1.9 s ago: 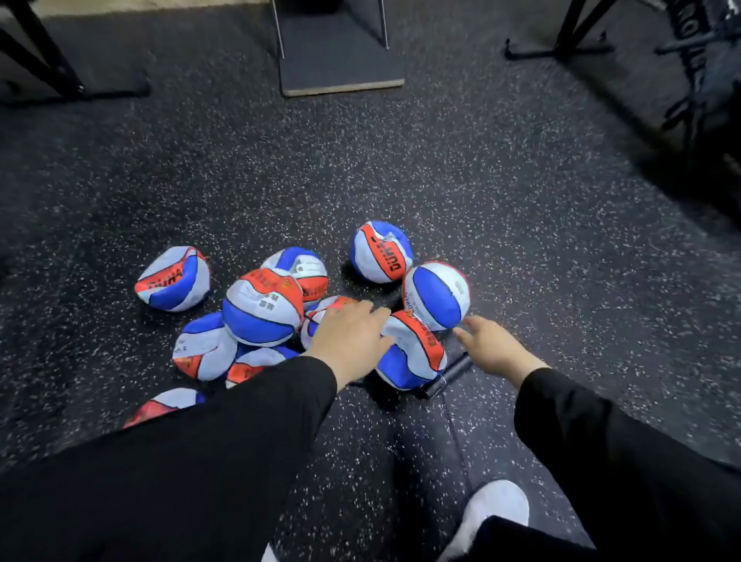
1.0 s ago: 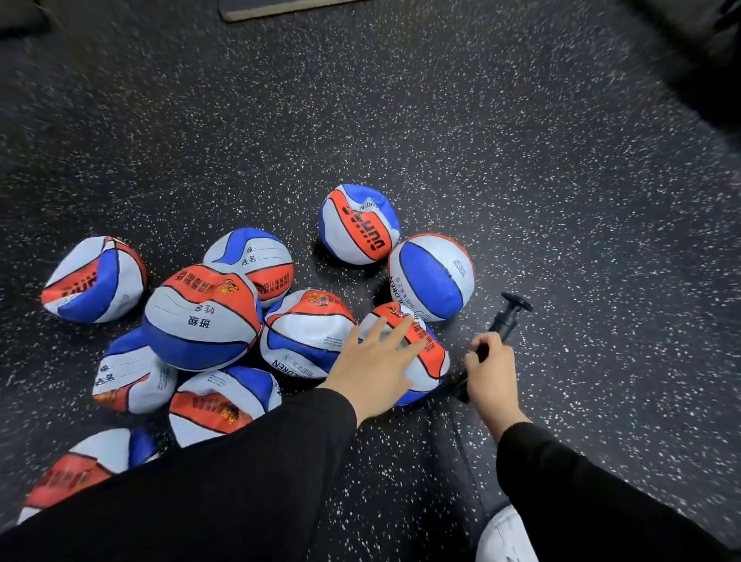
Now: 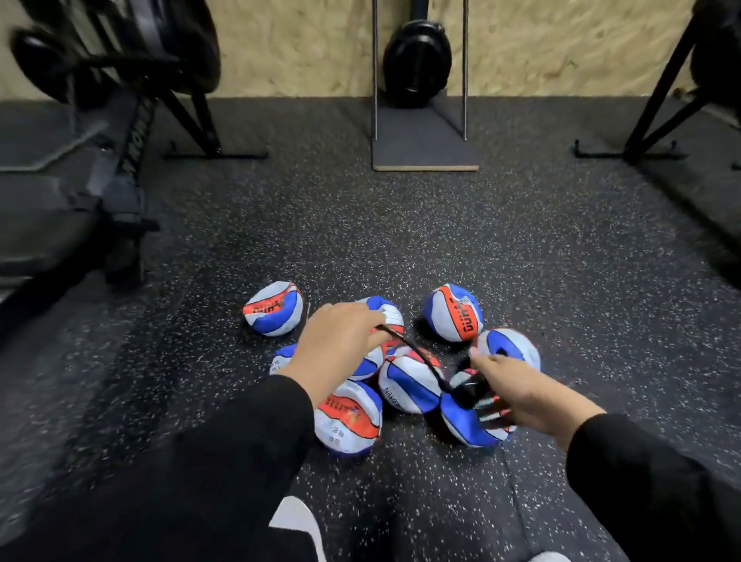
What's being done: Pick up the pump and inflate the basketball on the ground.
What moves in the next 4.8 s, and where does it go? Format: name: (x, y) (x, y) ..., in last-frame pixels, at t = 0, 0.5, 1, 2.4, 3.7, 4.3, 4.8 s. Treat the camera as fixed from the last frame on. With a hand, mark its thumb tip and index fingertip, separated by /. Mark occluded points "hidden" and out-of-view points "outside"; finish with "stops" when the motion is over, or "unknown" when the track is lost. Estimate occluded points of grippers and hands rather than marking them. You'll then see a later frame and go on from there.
black hand pump with hose: (472, 388) (403, 415) (394, 412) (396, 427) (408, 435) (428, 384) (427, 389)
red, white and blue basketball: (357, 353) (357, 353) (357, 353) (355, 342) (378, 292) (387, 298) (397, 324)
left hand: (390, 326)/(380, 322) (380, 340)/(387, 325) (376, 318)/(388, 300) (356, 319)/(334, 330) (329, 260)/(336, 281) (372, 315)/(347, 258) (389, 365)/(367, 275)
right hand: (468, 349)/(465, 375) (387, 349)/(379, 332) (380, 323)/(371, 312) (382, 324)/(378, 328) (471, 281)/(449, 277) (465, 278)/(450, 280) (453, 290)/(449, 292)

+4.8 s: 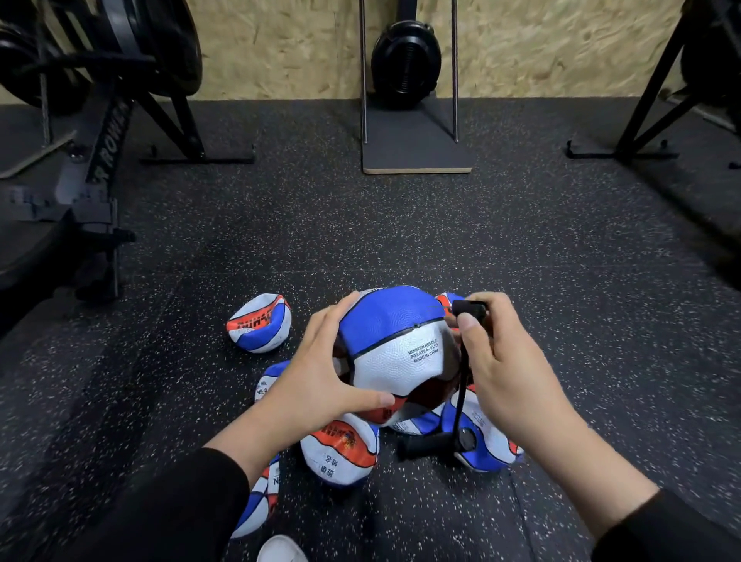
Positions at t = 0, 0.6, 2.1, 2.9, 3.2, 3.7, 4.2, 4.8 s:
black hand pump with hose: (438, 444) (463, 440) (450, 443) (496, 499) (453, 434) (466, 467) (424, 407) (499, 460)
red, white and blue basketball: (396, 353) (397, 344) (396, 350) (394, 349) (393, 354) (383, 345) (384, 334) (371, 377)
left hand: (388, 401)/(360, 296) (390, 389)/(365, 291) (396, 384)/(377, 293) (401, 374)/(379, 291) (403, 377)/(381, 301) (387, 358)/(356, 291) (384, 335)/(349, 278) (373, 361)/(336, 323)
right hand: (462, 315)/(458, 318) (458, 317)/(452, 311) (451, 320)/(442, 316) (437, 322)/(431, 330) (425, 336)/(420, 345) (468, 335)/(458, 320) (433, 416)/(453, 381) (512, 406)/(511, 410)

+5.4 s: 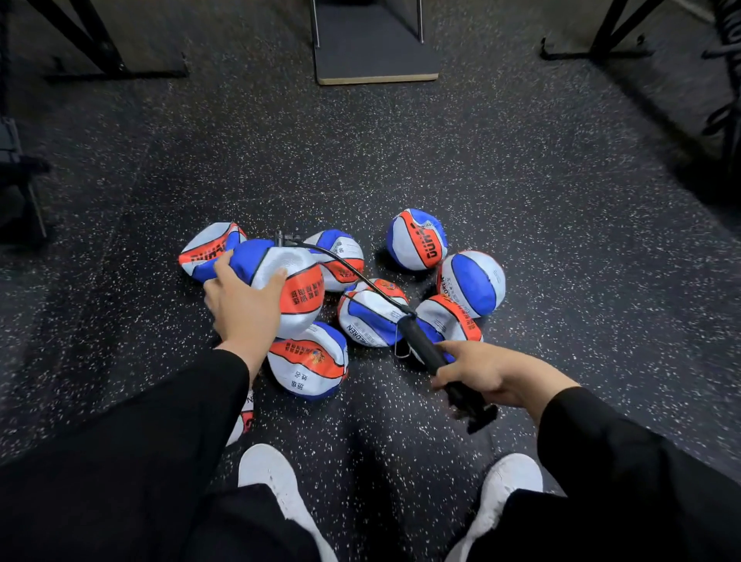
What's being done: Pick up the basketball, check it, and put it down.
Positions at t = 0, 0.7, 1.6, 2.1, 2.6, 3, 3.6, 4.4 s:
black hand pump with hose: (440, 366) (490, 370) (487, 387) (440, 414) (446, 407) (456, 399) (457, 406) (470, 390)
red, white and blue basketball: (273, 290) (375, 371) (385, 398) (379, 400) (380, 389) (382, 385) (382, 385) (388, 384)
left hand: (283, 270)/(234, 255) (380, 369)/(338, 336) (384, 411)/(377, 370) (373, 420)/(365, 373) (383, 395)/(378, 366) (429, 420)/(430, 387) (463, 421)/(456, 393) (407, 371)/(398, 347)
right hand: (434, 390)/(428, 368) (473, 395)/(481, 379) (469, 383)/(480, 391) (470, 445)/(462, 422) (426, 436)/(420, 431) (446, 430)/(451, 412) (453, 427)/(440, 406) (473, 378)/(476, 366)

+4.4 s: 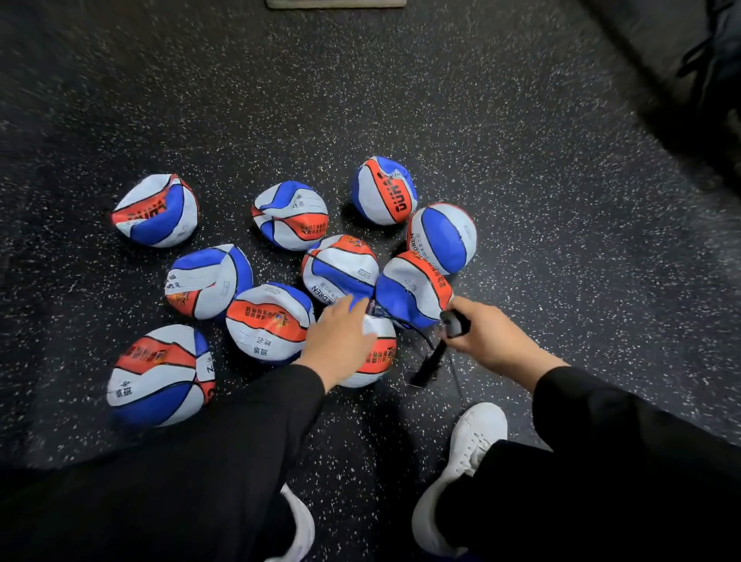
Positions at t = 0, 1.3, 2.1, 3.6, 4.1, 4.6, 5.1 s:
black hand pump with hose: (440, 348) (438, 374) (436, 355) (437, 344) (434, 355) (431, 364) (434, 366)
red, white and blue basketball: (357, 345) (344, 362) (353, 345) stops
left hand: (375, 332)/(365, 307) (362, 347)/(352, 324) (357, 346)/(346, 307) (373, 372)/(344, 304) (370, 371)/(336, 305) stops
right hand: (443, 335)/(446, 323) (470, 341)/(451, 343) (440, 327)/(440, 310) (437, 323)/(443, 330) (437, 346)/(438, 347) (428, 372)/(431, 371) (431, 357)/(432, 356)

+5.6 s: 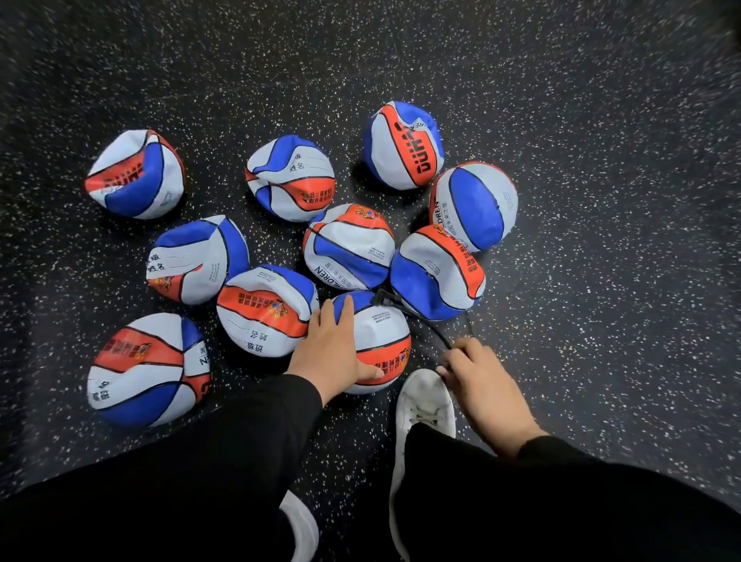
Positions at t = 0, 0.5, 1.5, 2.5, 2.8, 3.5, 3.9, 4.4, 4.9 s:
black hand pump with hose: (454, 369) (476, 363) (465, 366) (460, 369) (476, 356) (462, 370) (477, 360) (463, 370) (473, 361)
red, white and blue basketball: (365, 342) (368, 350) (369, 351) (368, 350) (368, 351) (365, 363) (367, 342) stops
left hand: (386, 371)/(345, 292) (393, 369)/(350, 297) (396, 365)/(348, 294) (396, 362)/(347, 293) (397, 364)/(347, 293) (390, 390)/(357, 308) (382, 332)/(355, 296) (400, 362)/(368, 284) (377, 338)/(367, 297)
right hand: (445, 368)/(449, 367) (486, 326)/(486, 322) (468, 339)/(471, 345) (457, 352)/(467, 360) (492, 298)/(499, 307) (468, 356)/(469, 363) (498, 312)/(494, 311) (480, 357)/(475, 360) (484, 320)/(477, 316)

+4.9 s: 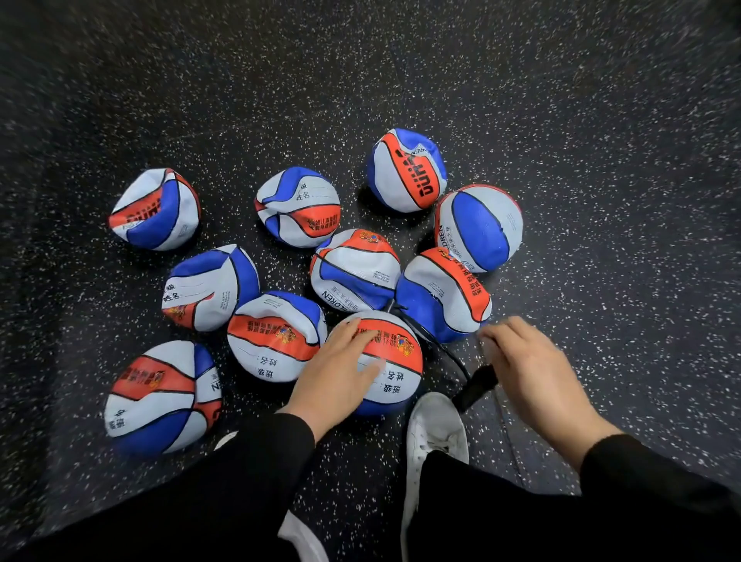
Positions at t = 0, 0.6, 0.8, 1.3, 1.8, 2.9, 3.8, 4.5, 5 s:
black hand pump with hose: (478, 386) (469, 394) (480, 388) (464, 398) (483, 422) (467, 418) (470, 418) (469, 417) (478, 398)
red, white and blue basketball: (374, 364) (374, 361) (373, 377) (369, 390) (366, 397) (369, 397) (371, 401) (363, 401) (353, 417)
left hand: (382, 362)/(372, 321) (400, 384)/(372, 317) (397, 384)/(365, 337) (393, 397)/(355, 325) (390, 409)/(356, 335) (394, 400)/(369, 335) (385, 359)/(382, 340) (382, 355)/(376, 345) (378, 432)/(357, 351)
right hand: (488, 344)/(481, 339) (485, 384)/(473, 381) (498, 364)/(482, 352) (472, 392)/(468, 388) (459, 395)/(474, 371) (381, 328)/(414, 355) (387, 350)/(404, 363) (395, 319)/(403, 330) (393, 339)/(386, 317)

